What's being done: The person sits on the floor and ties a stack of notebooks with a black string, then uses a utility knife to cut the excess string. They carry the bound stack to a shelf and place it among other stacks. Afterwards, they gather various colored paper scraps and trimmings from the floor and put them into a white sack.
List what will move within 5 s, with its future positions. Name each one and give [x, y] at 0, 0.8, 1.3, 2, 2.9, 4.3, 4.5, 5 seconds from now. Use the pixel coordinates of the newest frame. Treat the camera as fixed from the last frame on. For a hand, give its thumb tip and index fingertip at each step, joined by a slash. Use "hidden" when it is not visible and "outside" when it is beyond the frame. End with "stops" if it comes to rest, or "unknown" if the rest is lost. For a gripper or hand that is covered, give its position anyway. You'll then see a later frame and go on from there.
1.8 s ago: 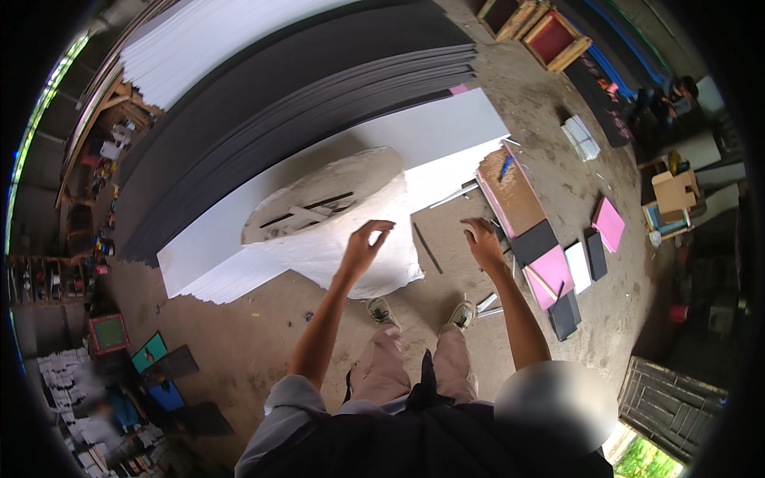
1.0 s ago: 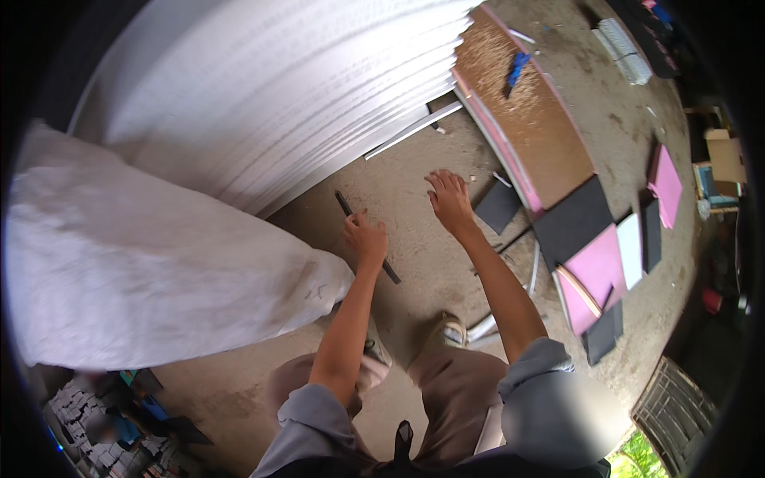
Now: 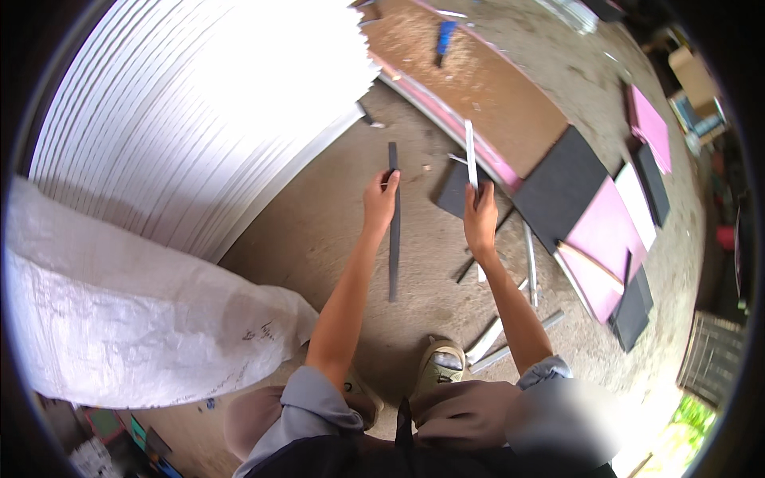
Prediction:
long black foam strip: [394, 223] [414, 240] [395, 251] [441, 264] [433, 298] [408, 321] stops
white foam strips: [475, 191] [496, 230] [490, 250] [543, 283] [545, 308] [502, 319] [520, 312] [488, 264]
black square foam piece: [459, 191] [453, 199] [434, 216] [485, 235] [482, 269] [441, 280] [429, 279] [418, 275]
black foam strip: [497, 228] [497, 228] [497, 228] [497, 228] [497, 228] [497, 228] [497, 228] [481, 243]
left hand: [393, 175]/[390, 175] [447, 206]/[421, 191] [427, 216]/[405, 199] [470, 228]/[460, 216] [470, 258]/[454, 242] [435, 273]/[413, 252] [422, 271]/[398, 253] [414, 270]/[388, 257]
right hand: [467, 185]/[475, 188] [484, 244]/[495, 234] [484, 251]/[491, 239] [533, 279]/[541, 271] [529, 293]/[546, 298] [482, 320]/[507, 299] [498, 308]/[522, 286] [472, 258]/[487, 241]

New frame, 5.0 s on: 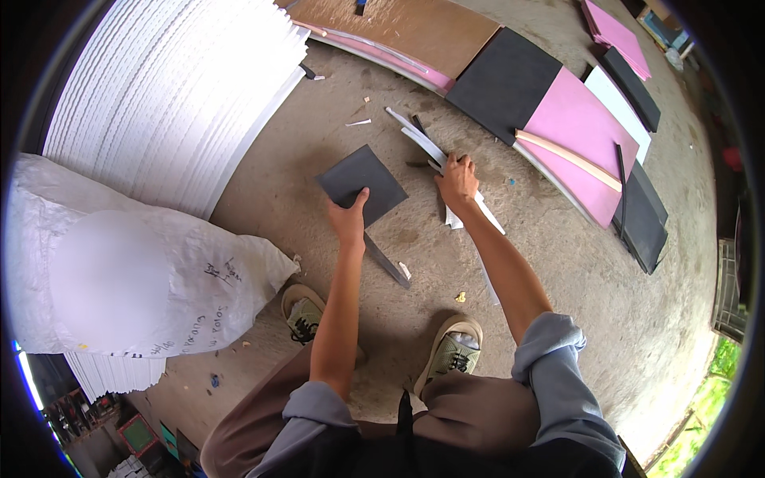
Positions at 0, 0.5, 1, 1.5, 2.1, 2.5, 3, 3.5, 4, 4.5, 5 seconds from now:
long black foam strip: [369, 245] [376, 245] [480, 197] [509, 200] [536, 204] [516, 182] hidden hidden hidden hidden hidden
white foam strips: [452, 177] [453, 175] [634, 202] [624, 205] [631, 213] hidden hidden hidden hidden hidden hidden
black square foam piece: [362, 185] [371, 186] [544, 150] [583, 176] [596, 174] [579, 34] hidden hidden hidden hidden [23, 285]
black foam strip: [438, 155] [441, 171] [665, 221] [719, 176] hidden hidden hidden hidden hidden hidden hidden
peach foam strip: [570, 157] [570, 157] [570, 157] [558, 156] [619, 162] [594, 4] hidden hidden hidden hidden [24, 269]
thin black foam strip: [623, 188] [623, 188] [623, 188] [623, 188] [638, 207] [689, 105] hidden hidden hidden hidden [24, 227]
left hand: [367, 189]/[343, 184] [374, 188]/[350, 181] [528, 144]/[514, 133] [571, 165]/[556, 141] [587, 165]/[570, 143] [560, 46]/[513, 36] unknown
right hand: [439, 179]/[451, 159] [439, 180]/[449, 162] [613, 183]/[621, 186] [609, 201]/[619, 201] [625, 204]/[631, 207] [678, 95]/[689, 88] unknown

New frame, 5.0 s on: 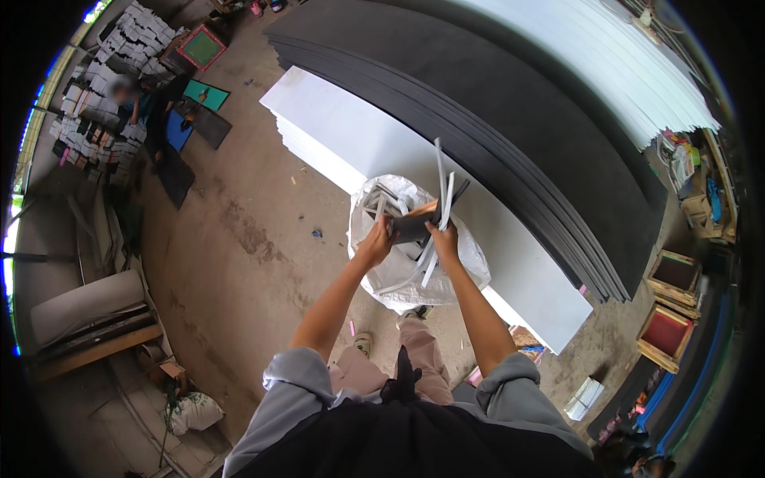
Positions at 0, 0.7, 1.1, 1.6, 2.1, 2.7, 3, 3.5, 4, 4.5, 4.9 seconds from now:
white foam strips: [441, 225] [454, 209] [402, 234] [407, 230] [407, 230] hidden hidden hidden hidden hidden hidden
black square foam piece: [414, 226] [428, 198] [394, 242] [387, 242] [387, 242] hidden hidden hidden hidden hidden hidden
peach foam strip: [424, 209] [419, 184] [429, 220] [399, 227] [399, 227] hidden hidden hidden hidden hidden hidden
thin black foam strip: [457, 196] [473, 180] [414, 214] [405, 213] [405, 213] hidden hidden hidden hidden hidden hidden
left hand: [400, 234]/[394, 221] [360, 243]/[359, 216] [372, 238]/[366, 215] [375, 242]/[361, 217] [381, 247]/[369, 221] [448, 342]/[454, 337] [453, 376]/[456, 376] [540, 426]/[542, 424] [565, 430]/[564, 431] [551, 467]/[549, 468] [525, 467]/[523, 467]
right hand: [427, 222]/[437, 213] [445, 196]/[462, 187] [406, 246]/[418, 227] [431, 279]/[432, 245] [445, 255]/[445, 248] [457, 400]/[458, 395] [427, 438]/[427, 433] [485, 464]/[485, 459] [503, 470]/[504, 466] outside [489, 457]/[490, 454]

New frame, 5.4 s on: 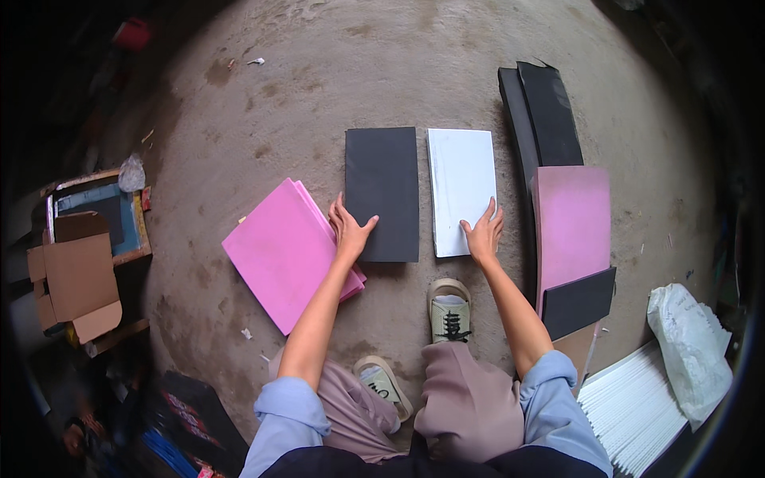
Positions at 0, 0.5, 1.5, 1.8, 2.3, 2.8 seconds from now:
stack of white sheets: [463, 191] [482, 165] [381, 177] [388, 180] [290, 242] [297, 242]
stack of black sheets: [381, 194] [384, 192] [401, 147] [417, 149] hidden hidden
left hand: [375, 218]/[338, 192] [368, 198]/[345, 190] [389, 215]/[368, 197] [372, 199]/[357, 193] [285, 263]/[274, 255] [293, 266]/[255, 267]
right hand: [464, 222]/[497, 199] [508, 186]/[512, 181] [404, 206]/[432, 172] [403, 200]/[429, 164] [314, 254]/[328, 214] [317, 252]/[326, 203]

